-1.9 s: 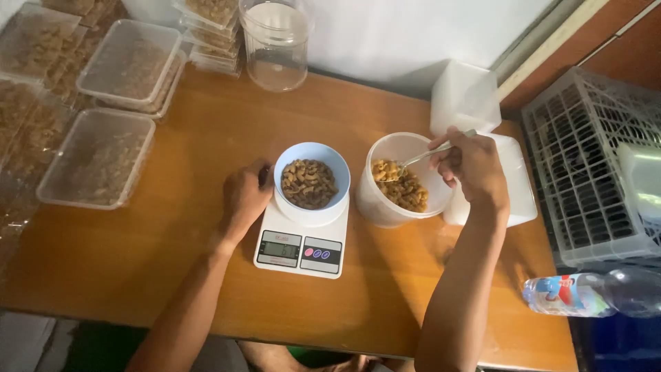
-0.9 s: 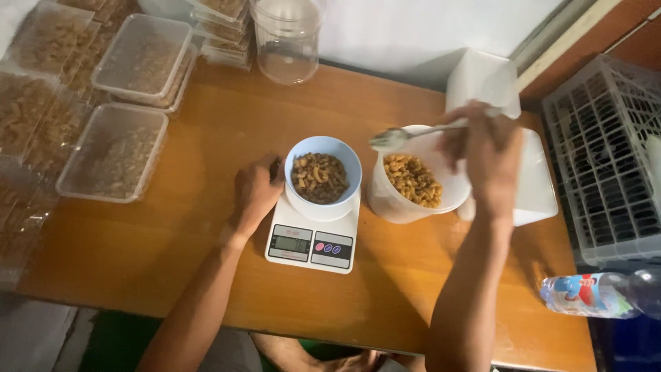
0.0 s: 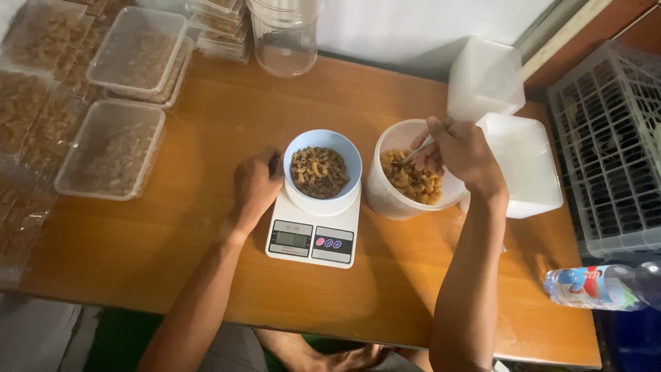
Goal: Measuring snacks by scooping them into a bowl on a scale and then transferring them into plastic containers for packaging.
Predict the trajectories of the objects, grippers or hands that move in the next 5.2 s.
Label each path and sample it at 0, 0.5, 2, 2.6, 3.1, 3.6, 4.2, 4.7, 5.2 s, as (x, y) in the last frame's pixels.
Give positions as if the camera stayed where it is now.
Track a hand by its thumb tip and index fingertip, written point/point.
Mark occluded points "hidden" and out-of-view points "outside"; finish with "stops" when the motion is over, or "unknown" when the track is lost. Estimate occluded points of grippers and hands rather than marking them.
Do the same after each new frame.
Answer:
metal spoon: (421, 147) (443, 146) (457, 143) (408, 119) (428, 141) (426, 141) (428, 145) (450, 136) (448, 132)
left hand: (284, 154)/(283, 163) (283, 156)/(282, 163) (285, 160)/(281, 167) (285, 156)/(282, 163) (282, 155)/(282, 160) (281, 157)/(274, 143) stops
right hand: (433, 122)/(414, 149) (476, 110)/(448, 132) (496, 108)/(467, 136) (461, 90)/(421, 109) (450, 120)/(429, 139) (454, 112)/(431, 134) (458, 112)/(434, 133) (491, 102)/(463, 127) (489, 97)/(451, 127)

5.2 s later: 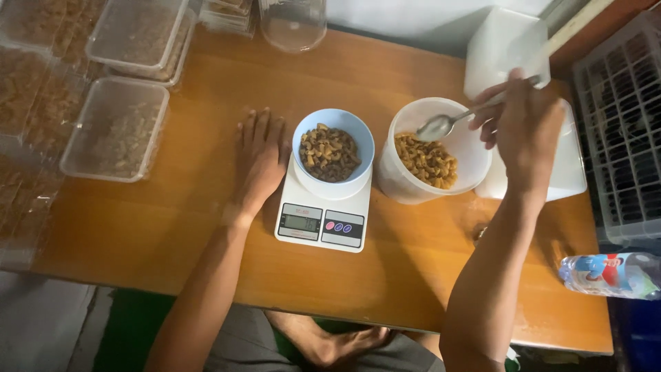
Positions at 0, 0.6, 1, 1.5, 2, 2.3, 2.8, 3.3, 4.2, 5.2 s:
metal spoon: (470, 112) (439, 120) (453, 111) (458, 113) (438, 106) (440, 104) (412, 105) (406, 105) (468, 110) (447, 114)
left hand: (284, 141)/(280, 121) (284, 123)/(280, 125) (292, 116)/(284, 115) (282, 117)/(286, 114) (281, 116)/(278, 109) stops
right hand: (519, 72)/(474, 106) (472, 89)/(444, 113) (484, 82)/(455, 105) (495, 73)/(467, 102) (477, 62)/(443, 95) (481, 63)/(446, 95) (450, 70)/(419, 96) (442, 70)/(412, 97) (508, 75)/(474, 104) (481, 76)/(458, 104)

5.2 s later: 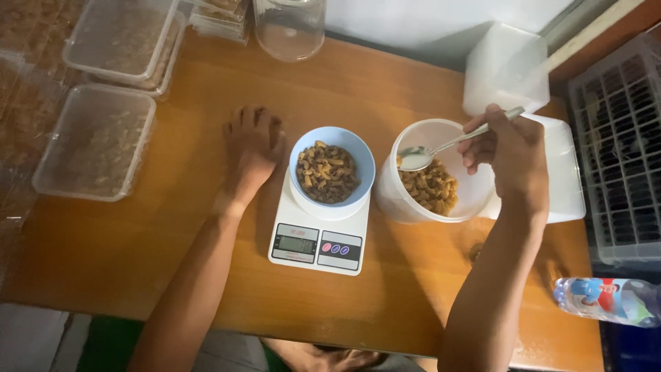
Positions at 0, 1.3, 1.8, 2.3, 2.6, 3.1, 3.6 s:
metal spoon: (454, 142) (444, 139) (454, 137) (448, 135) (486, 129) (447, 138) (462, 136)
right hand: (492, 105)/(466, 132) (475, 116)/(448, 135) (497, 102)/(466, 128) (496, 94)/(464, 124) (537, 94)/(491, 124) (479, 103)/(453, 130) (508, 98)/(476, 128)

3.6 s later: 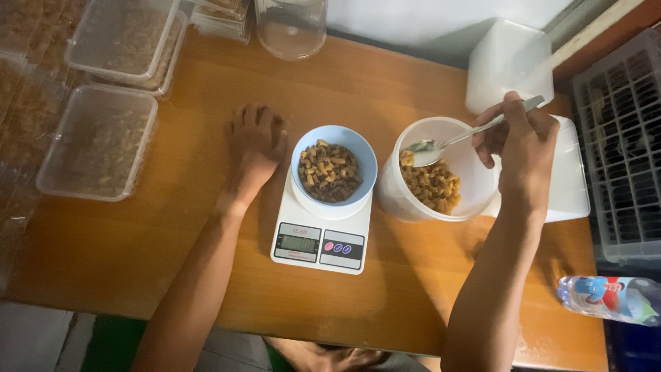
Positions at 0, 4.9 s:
left hand: (281, 131)/(274, 121) (205, 264)/(229, 252)
right hand: (512, 95)/(479, 126) outside

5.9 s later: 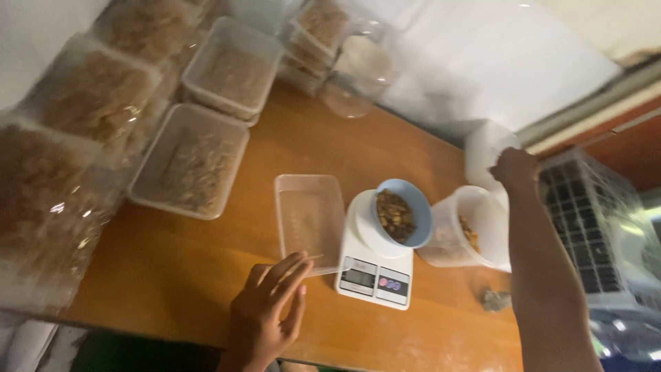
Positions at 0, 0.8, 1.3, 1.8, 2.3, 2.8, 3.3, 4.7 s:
empty clear plastic container: (311, 223) (324, 233) (330, 243) (304, 234) (309, 253) (319, 217) (334, 232) (322, 236)
clear plastic lid: hidden (508, 163) (428, 196) (319, 321) (296, 236) (296, 236) (296, 236) hidden
clear container filled with snacks: (190, 160) (190, 160) (190, 160) (190, 160) (190, 160) (190, 160) (190, 160) (253, 68)
left hand: (301, 286)/(310, 262) (296, 287)/(309, 282) (320, 300)/(320, 276) (299, 313)/(298, 310) (293, 319)/(294, 318) (317, 271)/(312, 278) (312, 281)/(320, 285) (291, 125)/(289, 125)
right hand: (490, 172)/(506, 162) (535, 160)/(535, 166) (508, 274)/(524, 286) outside/(378, 359) (483, 352)/(433, 371) (505, 325)/(503, 352) (499, 323)/(496, 348) (505, 325)/(500, 349)

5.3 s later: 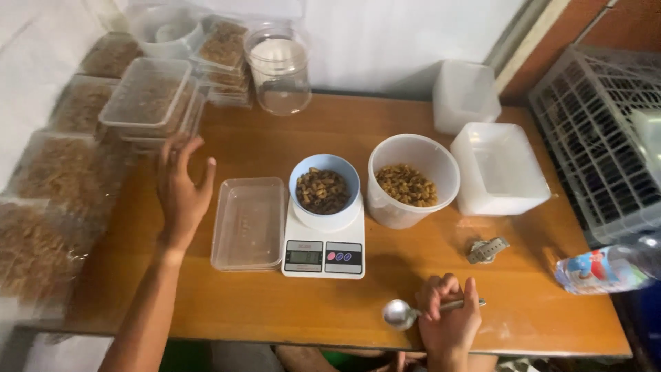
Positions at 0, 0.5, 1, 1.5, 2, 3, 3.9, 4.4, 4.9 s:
metal spoon: (429, 310) (394, 296) (402, 287) (387, 323) (305, 285) (371, 331) (362, 322) stops
light blue bowl: (324, 187) (324, 187) (279, 158) (157, 223) (157, 275) (280, 192) (319, 192) stops
left hand: (209, 156)/(201, 139) (305, 233)/(309, 137) (280, 199)/(247, 115) (179, 250)/(106, 196) (181, 295)/(100, 253) (295, 229)/(241, 158) (194, 163)/(205, 161) (202, 189)/(215, 192) (191, 183)/(206, 180)
right hand: (470, 277)/(443, 295) (449, 277)/(402, 287) (449, 274)/(410, 287) (411, 280)/(394, 322) (281, 284)/(286, 288) (384, 276)/(377, 293) (369, 273)/(364, 292) stops

